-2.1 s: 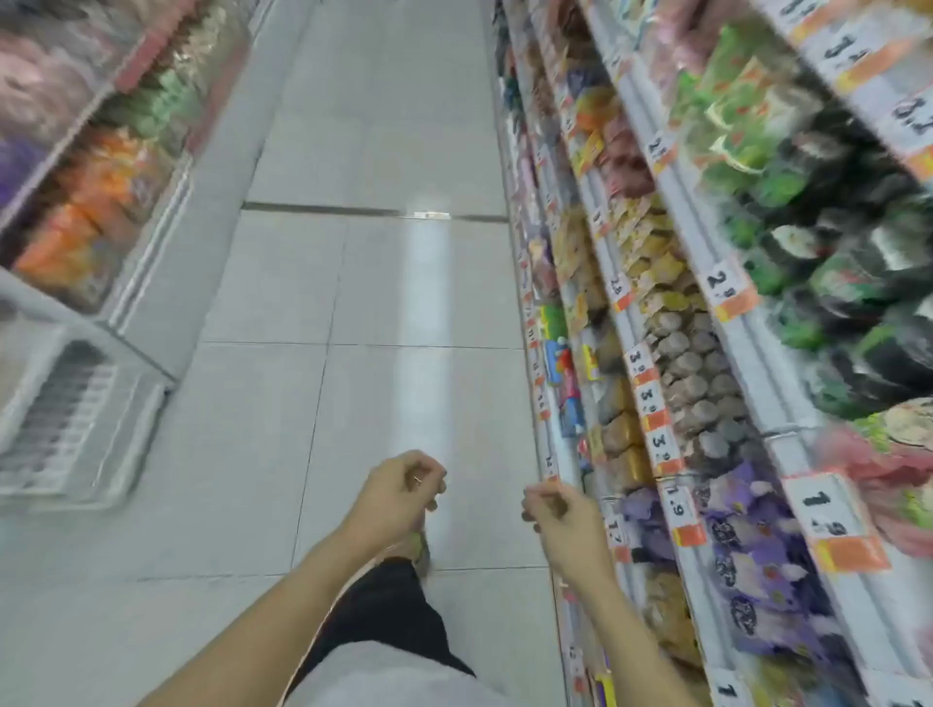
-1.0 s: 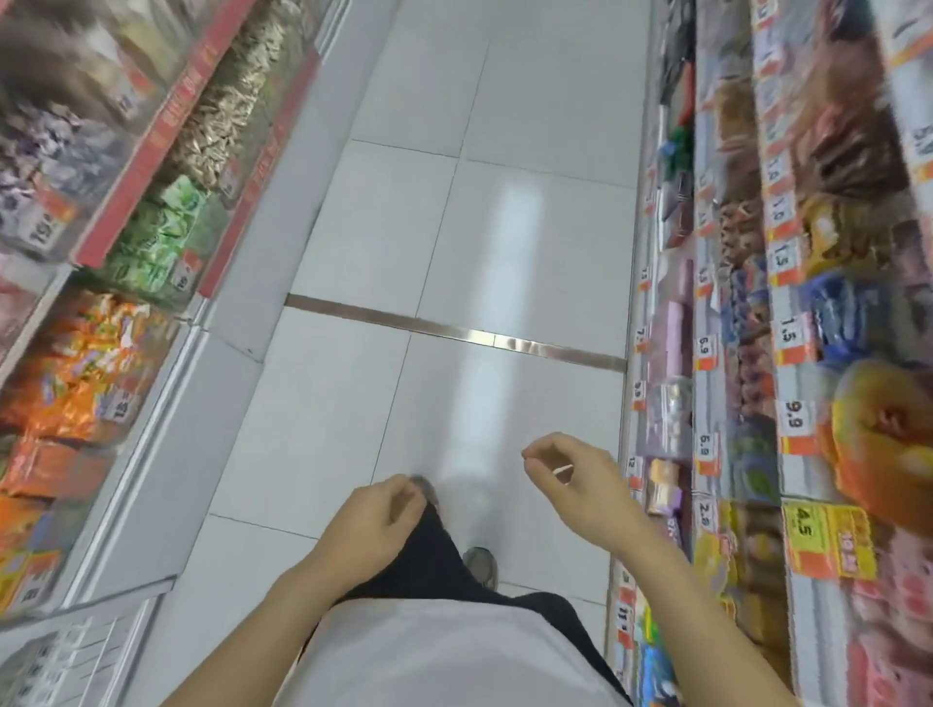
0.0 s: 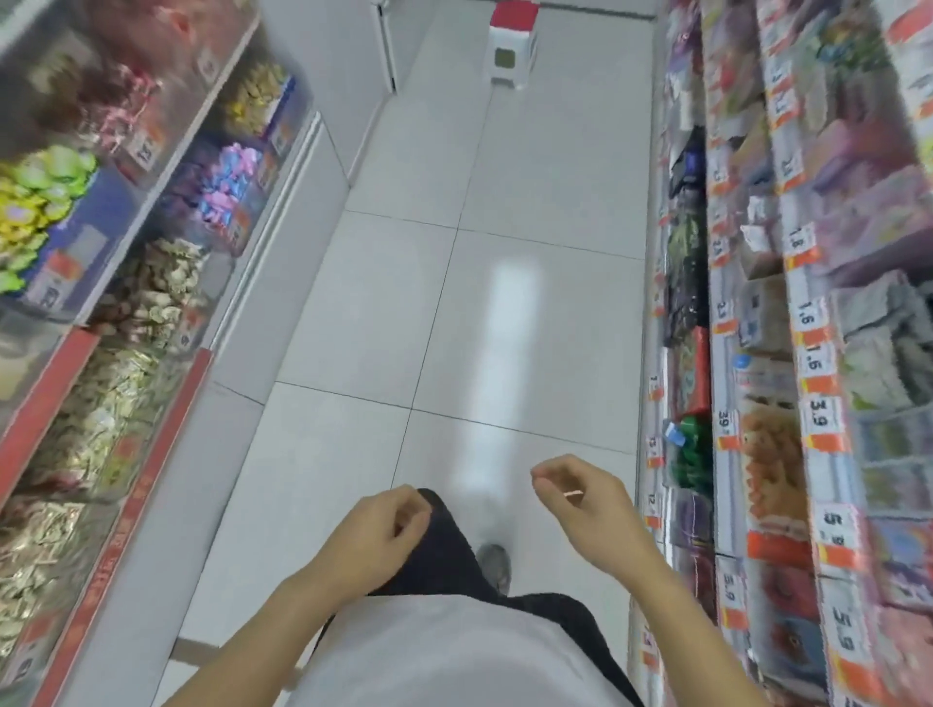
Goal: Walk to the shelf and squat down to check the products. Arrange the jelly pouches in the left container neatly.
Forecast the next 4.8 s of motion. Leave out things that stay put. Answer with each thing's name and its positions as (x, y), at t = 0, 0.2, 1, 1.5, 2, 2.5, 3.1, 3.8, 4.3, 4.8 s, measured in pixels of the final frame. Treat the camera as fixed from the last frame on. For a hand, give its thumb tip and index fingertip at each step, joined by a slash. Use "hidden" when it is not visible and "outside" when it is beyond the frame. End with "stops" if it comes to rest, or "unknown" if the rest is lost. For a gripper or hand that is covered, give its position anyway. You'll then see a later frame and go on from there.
left hand: (425, 513)/(433, 525) (450, 333)/(457, 342) outside outside outside outside outside outside outside outside
right hand: (539, 483)/(531, 482) (529, 300)/(522, 303) outside outside outside outside outside outside outside outside

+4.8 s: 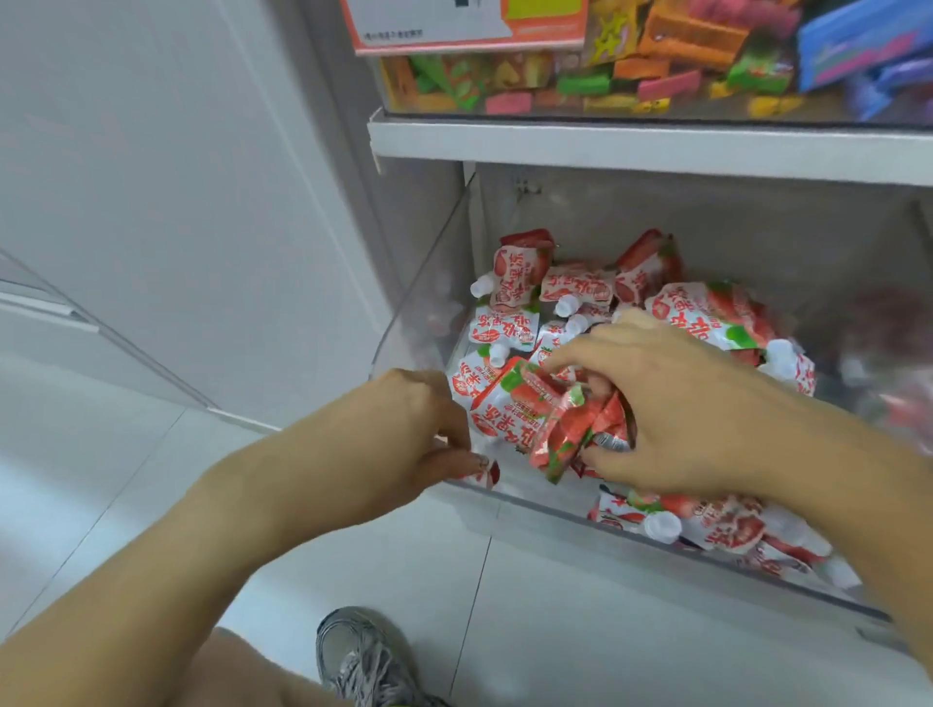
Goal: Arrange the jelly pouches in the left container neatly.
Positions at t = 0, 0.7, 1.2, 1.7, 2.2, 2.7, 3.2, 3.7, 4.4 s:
red and white jelly pouch: (513, 405) (507, 344) (455, 447) (455, 447) (455, 447) (455, 447) (455, 447) (470, 461) (469, 460)
red and white jelly pouch: hidden hidden (462, 414) (390, 365) (402, 333) (445, 298) (581, 296) (509, 329) (475, 401)
red and white jelly pouch: hidden hidden (534, 394) (510, 365) (544, 350) (574, 287) (620, 329) (541, 278) (482, 376)
left hand: (486, 454)/(465, 453) (504, 413)/(471, 333) (444, 427)/(442, 407) (400, 402)/(354, 383) (451, 381)/(433, 330) (431, 269)/(436, 275) (481, 354)/(496, 318) (470, 449)/(471, 430) (469, 458)/(490, 404)
right hand: (573, 456)/(545, 387) (510, 314)/(529, 298) (526, 373)/(493, 331) (518, 385)/(502, 338) (527, 351)/(506, 337) (607, 283)/(566, 287) (580, 302)/(591, 249) (491, 330)/(517, 276) (509, 364)/(470, 327)

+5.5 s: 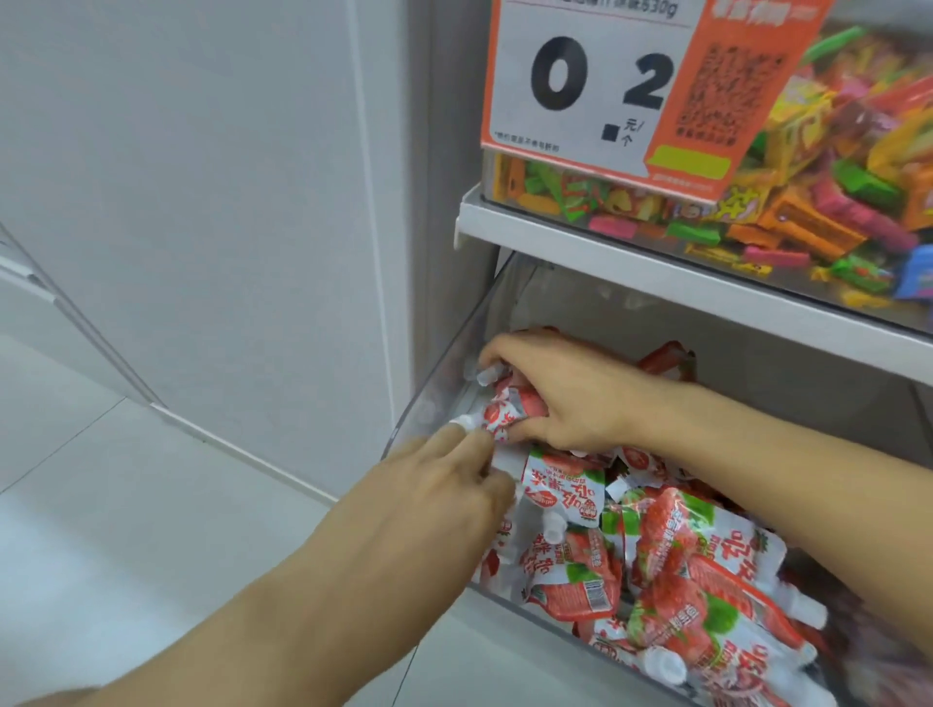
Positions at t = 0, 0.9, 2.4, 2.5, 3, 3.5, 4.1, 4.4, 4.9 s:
red and white jelly pouch: (513, 405) (504, 449) (516, 452) (513, 449) (520, 449) (520, 454) hidden hidden hidden
red and white jelly pouch: (567, 367) (567, 367) (567, 367) (535, 383) (546, 357) (532, 421) (570, 464) (583, 460) (629, 476)
red and white jelly pouch: (630, 410) (630, 410) (630, 410) (630, 410) (630, 410) (600, 408) (572, 406) (605, 363) (566, 411)
left hand: (440, 506)/(471, 528) (529, 511)/(539, 425) (567, 531)/(557, 413) (560, 525)/(545, 419) (560, 507)/(534, 380) (553, 509)/(539, 382) (557, 473)/(544, 398) (559, 476)/(552, 400) (560, 482)/(553, 393)
right hand: (501, 432)/(488, 374) (503, 461)/(486, 453) (544, 432)/(513, 424) (528, 370)/(510, 328) (515, 342)/(538, 328) (498, 413)/(494, 391) (551, 423)/(536, 373) (555, 337)/(565, 335) (513, 355)/(516, 390)

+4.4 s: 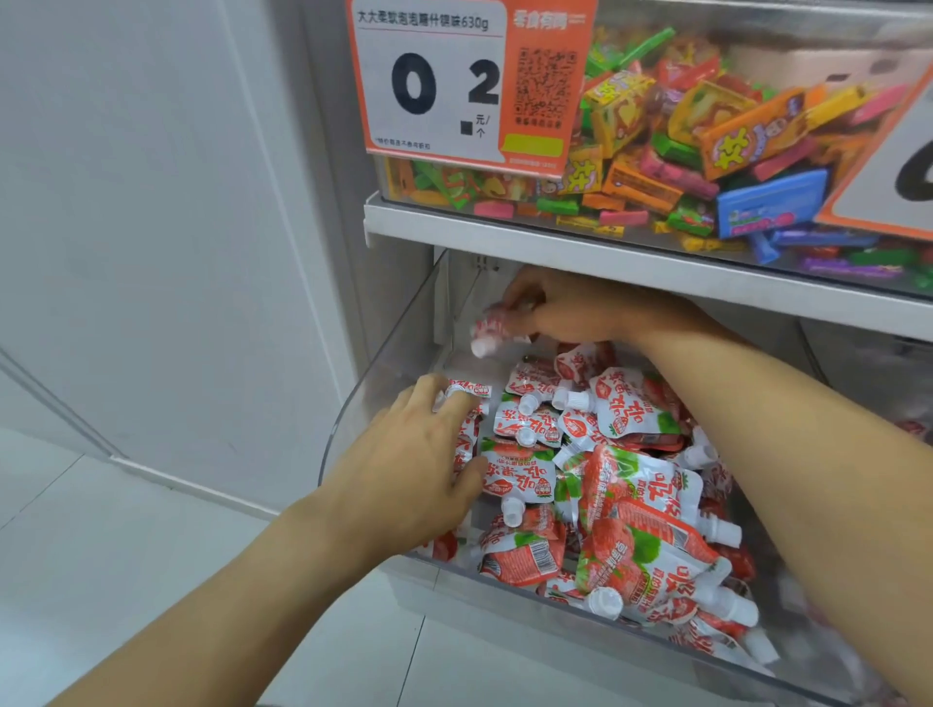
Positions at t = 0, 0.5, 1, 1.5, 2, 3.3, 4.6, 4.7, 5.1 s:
red and white jelly pouch: (500, 325) (483, 376) (465, 378) (455, 385) hidden hidden hidden hidden hidden
red and white jelly pouch: (536, 379) (536, 379) (536, 379) (536, 379) (536, 379) (490, 360) (505, 373) stops
red and white jelly pouch: (583, 360) (583, 360) (583, 360) (583, 360) (583, 360) (583, 360) (565, 345) (535, 324) (498, 341)
left hand: (499, 448)/(488, 380) (501, 453)/(486, 373) (515, 517)/(495, 378) (456, 489)/(466, 391) (502, 421)/(484, 346) (498, 400)/(479, 325) (500, 389)/(486, 315) (498, 391)/(486, 317) (492, 394)/(486, 327)
right hand: (487, 325)/(498, 322) (455, 348)/(462, 381) (425, 358)/(455, 389) (429, 353)/(445, 379) (514, 349)/(503, 320) (468, 316)/(462, 356) (540, 313)/(554, 332) (525, 305)/(525, 301) (507, 337)/(495, 324)

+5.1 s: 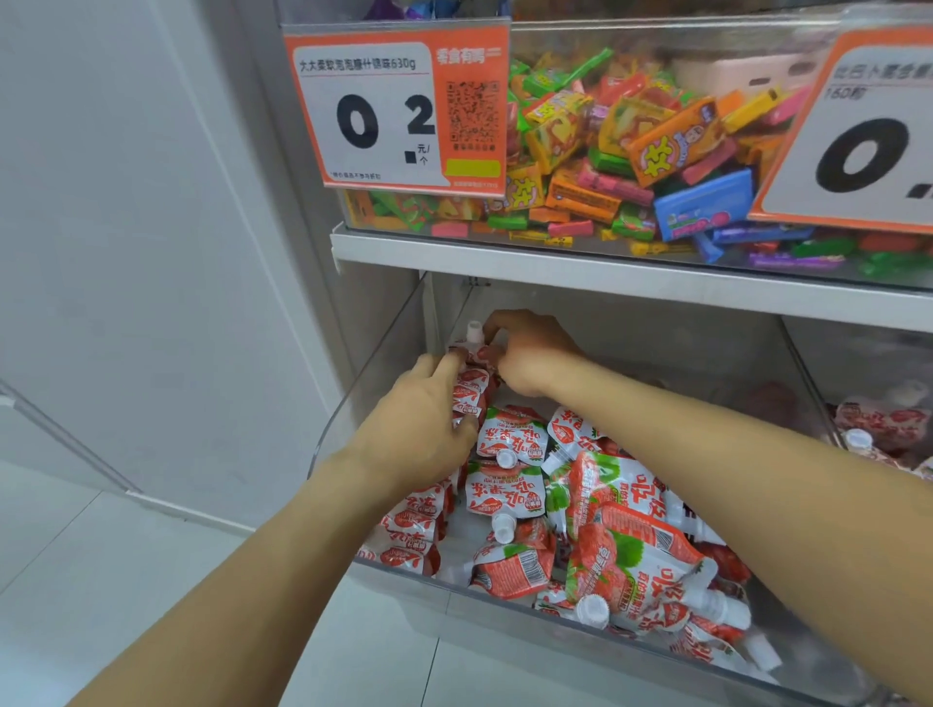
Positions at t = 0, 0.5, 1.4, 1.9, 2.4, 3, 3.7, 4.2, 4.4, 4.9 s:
red and white jelly pouch: (512, 564) (512, 564) (512, 564) (512, 564) (545, 562) (544, 541) (502, 485) (540, 564) (539, 540) (536, 589)
red and white jelly pouch: (627, 571) (627, 571) (627, 571) (627, 571) (627, 571) (627, 571) (628, 571) (673, 461) (625, 489) (593, 487)
left hand: (479, 407)/(470, 342) (477, 447)/(464, 360) (477, 462)/(489, 373) (499, 492)/(494, 431) (562, 585)/(564, 550) (568, 482)/(564, 486) (536, 523)/(516, 458) (566, 603)/(555, 554) (551, 541)/(555, 514) (552, 588)/(540, 564)
right hand: (493, 351)/(481, 338) (466, 367)/(455, 358) (481, 462)/(494, 411) (527, 436)/(518, 438) (589, 614)/(560, 509) (681, 425)/(658, 355) (613, 522)/(634, 525) (690, 401)/(678, 434) (612, 472)/(624, 464) (577, 461)/(582, 448)

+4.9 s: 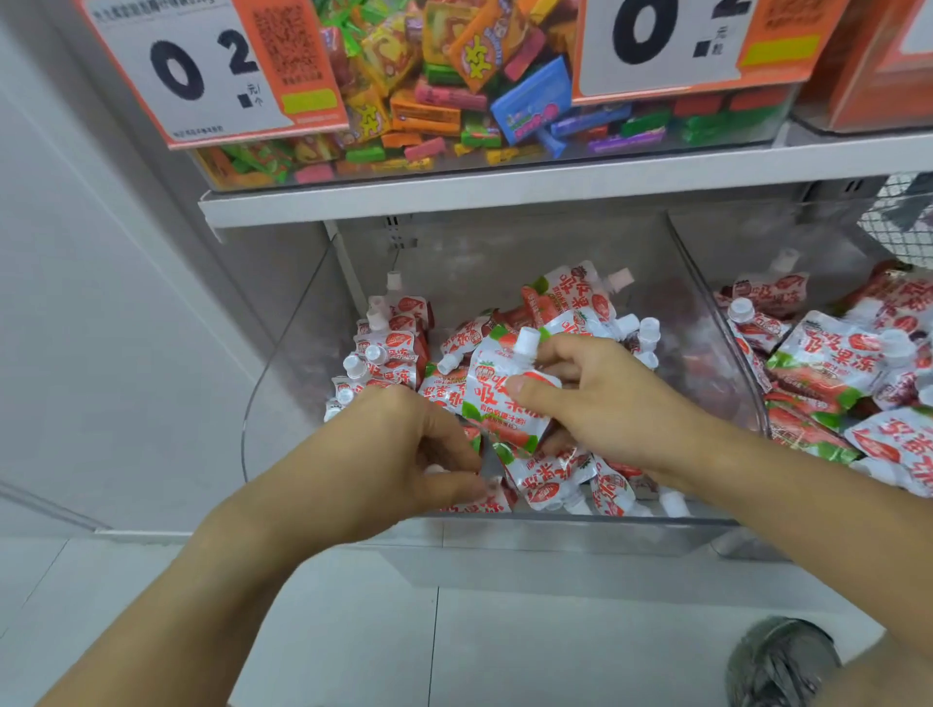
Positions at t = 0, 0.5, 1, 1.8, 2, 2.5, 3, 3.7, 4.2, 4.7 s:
red and white jelly pouch: (478, 497) (469, 496) (459, 490) (453, 488) (456, 494) (466, 499) (487, 501) (473, 485) (468, 485) (468, 492)
red and white jelly pouch: (509, 394) (452, 455) (435, 449) (421, 449) (427, 457) (436, 466) (487, 466) (467, 449) (467, 451) (459, 457)
red and white jelly pouch: hidden (498, 357) (452, 422) (439, 375) (485, 336) (470, 402) (498, 368) (476, 433) (474, 437) (468, 436)
left hand: (490, 491)/(479, 475) (468, 503)/(421, 465) (458, 483)/(451, 480) (443, 476)/(443, 467) (454, 455)/(446, 452) (461, 467)/(462, 447) (497, 459)/(496, 448) (510, 501)/(501, 423) (515, 476)/(493, 382) (497, 493)/(486, 401)
right hand: (498, 378)/(505, 367) (457, 461)/(451, 439) (440, 428)/(410, 402) (458, 377)/(448, 339) (485, 353)/(479, 326) (465, 431)/(475, 370) (489, 394)/(500, 352) (496, 432)/(499, 442) (514, 438)/(511, 443) (499, 424)/(452, 383)

